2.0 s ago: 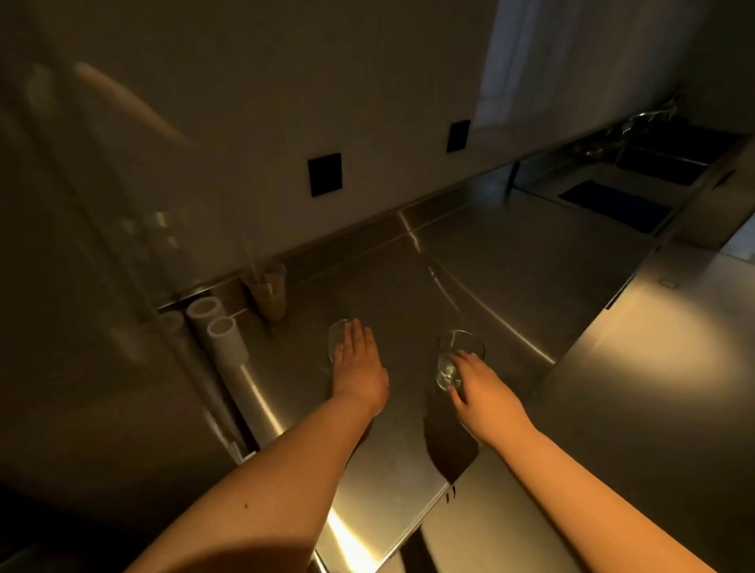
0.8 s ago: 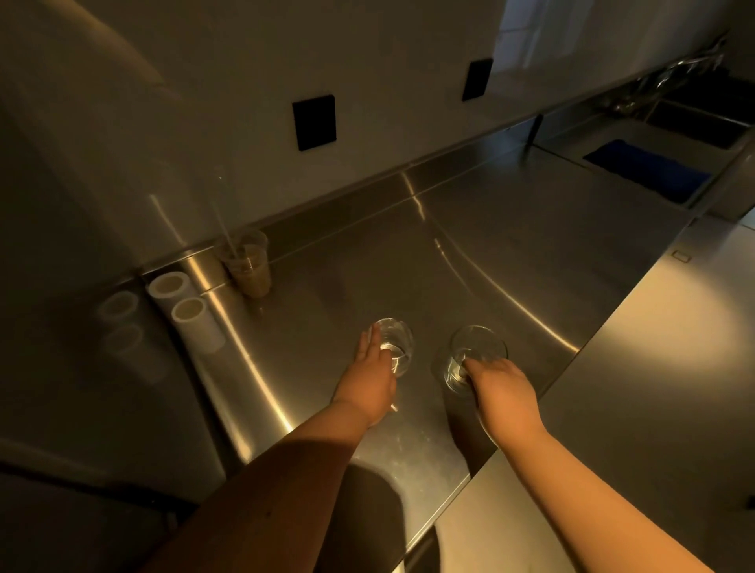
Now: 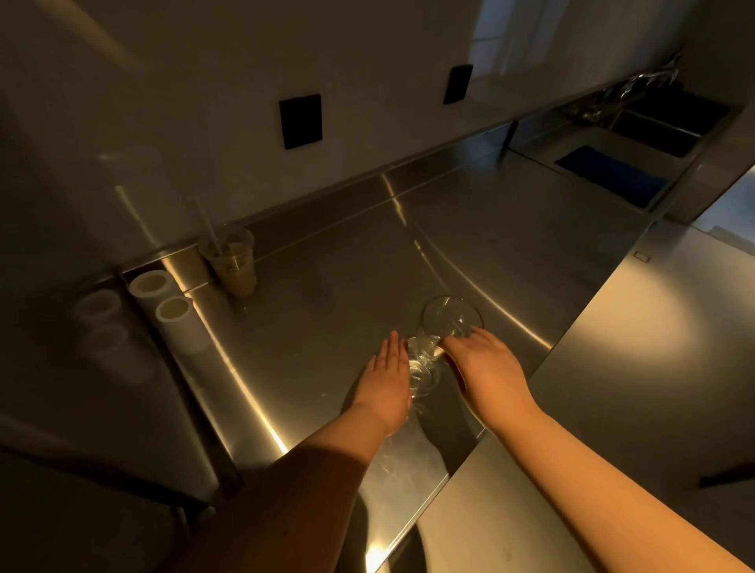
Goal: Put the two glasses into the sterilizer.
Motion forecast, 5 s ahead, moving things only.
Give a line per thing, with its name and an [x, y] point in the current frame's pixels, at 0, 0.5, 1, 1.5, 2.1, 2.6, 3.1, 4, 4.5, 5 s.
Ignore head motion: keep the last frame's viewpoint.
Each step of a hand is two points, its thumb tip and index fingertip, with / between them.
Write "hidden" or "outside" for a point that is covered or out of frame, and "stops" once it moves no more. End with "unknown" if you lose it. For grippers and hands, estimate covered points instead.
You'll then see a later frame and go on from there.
small clear glass: [420, 369] [418, 369] [420, 374] [422, 370] [421, 364] [428, 362] [465, 350] [508, 516] hidden hidden
large clear glass: [448, 327] [431, 326] [433, 346] [433, 347] [432, 344] [439, 340] [488, 313] [574, 436] hidden hidden
left hand: [407, 380]/[398, 334] [405, 378]/[387, 338] [411, 376]/[394, 337] [410, 378]/[394, 337] [406, 377]/[393, 337] [409, 376]/[403, 339] [409, 328]/[441, 335] [468, 484]/[465, 378] unknown
right hand: [450, 365]/[444, 359] [432, 362]/[429, 357] [436, 376]/[428, 375] [405, 380]/[459, 333] [397, 370]/[440, 333] [403, 366]/[444, 333] [448, 348]/[490, 302] outside/[539, 361] unknown

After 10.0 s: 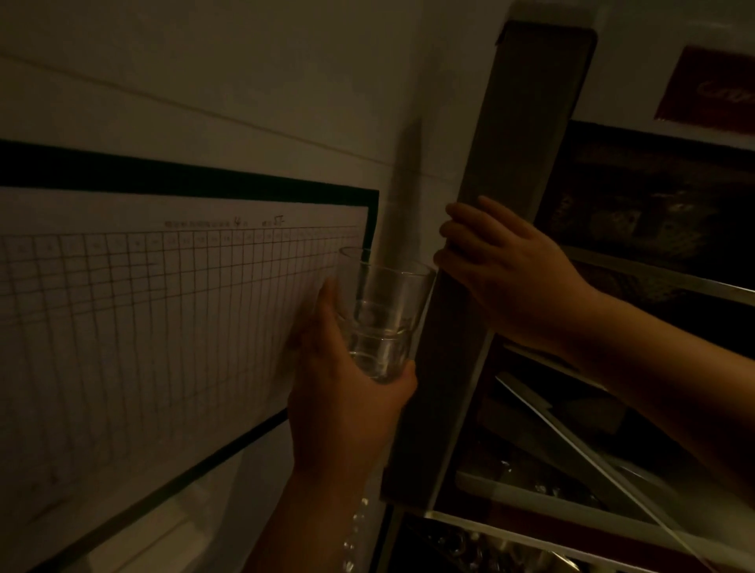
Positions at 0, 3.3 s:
sterilizer door with glass window: [608, 313] outside

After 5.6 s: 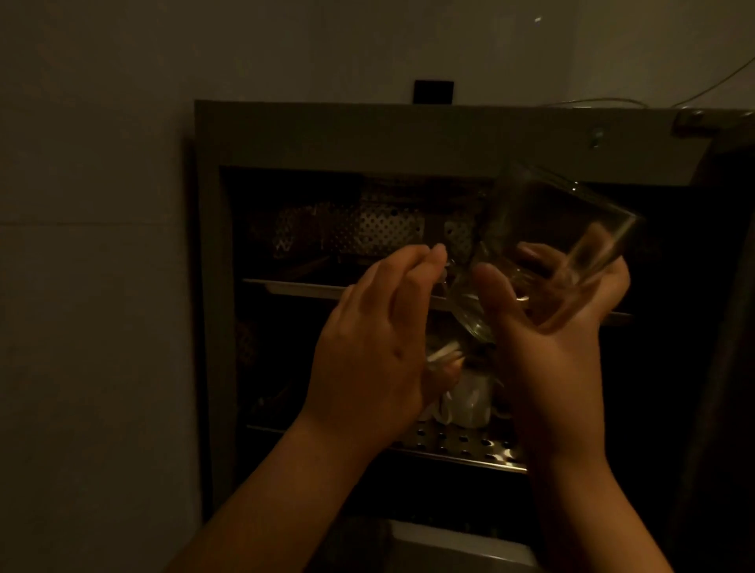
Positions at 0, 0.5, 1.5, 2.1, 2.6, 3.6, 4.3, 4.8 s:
small clear glass: [434, 321] [434, 275] [411, 251] [415, 246] [417, 248] [405, 251] stops
large clear glass: [545, 254] [528, 257] [501, 267] [498, 268] [495, 267] [486, 268] [479, 263] [485, 262]
left hand: [451, 364]/[430, 269] [448, 320]/[442, 214] [411, 290]/[411, 209] [425, 282]/[426, 200] [430, 281]/[425, 215] [404, 284]/[412, 223] [414, 286]/[405, 214] [415, 290]/[406, 225]
right hand: [485, 270]/[586, 215] [488, 283]/[572, 219] [477, 297]/[536, 255] [473, 298]/[537, 254] [469, 298]/[528, 260] [463, 300]/[509, 261] [461, 298]/[495, 239] [461, 290]/[500, 234]

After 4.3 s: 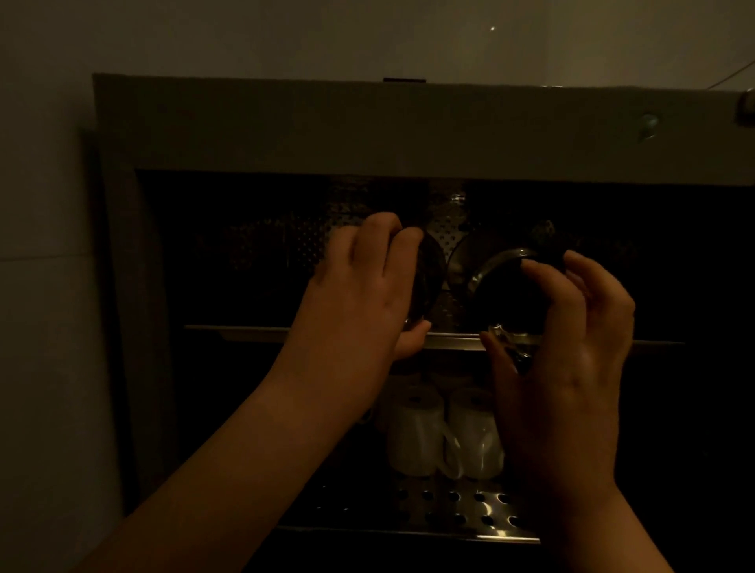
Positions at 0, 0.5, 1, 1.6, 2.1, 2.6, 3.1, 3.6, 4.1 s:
small clear glass: [407, 278] [405, 279] [398, 277] [399, 274] [398, 276] [395, 279] [384, 274] [392, 269] [395, 267]
large clear glass: [510, 292] [516, 290] [530, 273] stops
left hand: [424, 325]/[408, 231] [426, 331]/[410, 245] [437, 304]/[403, 228] [447, 274]/[393, 214] [449, 260]/[405, 241] [439, 262]/[390, 246] [439, 271]/[395, 228] [432, 264]/[394, 260] [426, 283]/[395, 251]
right hand: [486, 337]/[533, 260] [484, 325]/[535, 253] [496, 288]/[545, 238] [506, 268]/[543, 232] [512, 254]/[543, 226] [506, 256]/[535, 224] [506, 261]/[542, 227] [506, 258]/[536, 231] [510, 289]/[547, 243]

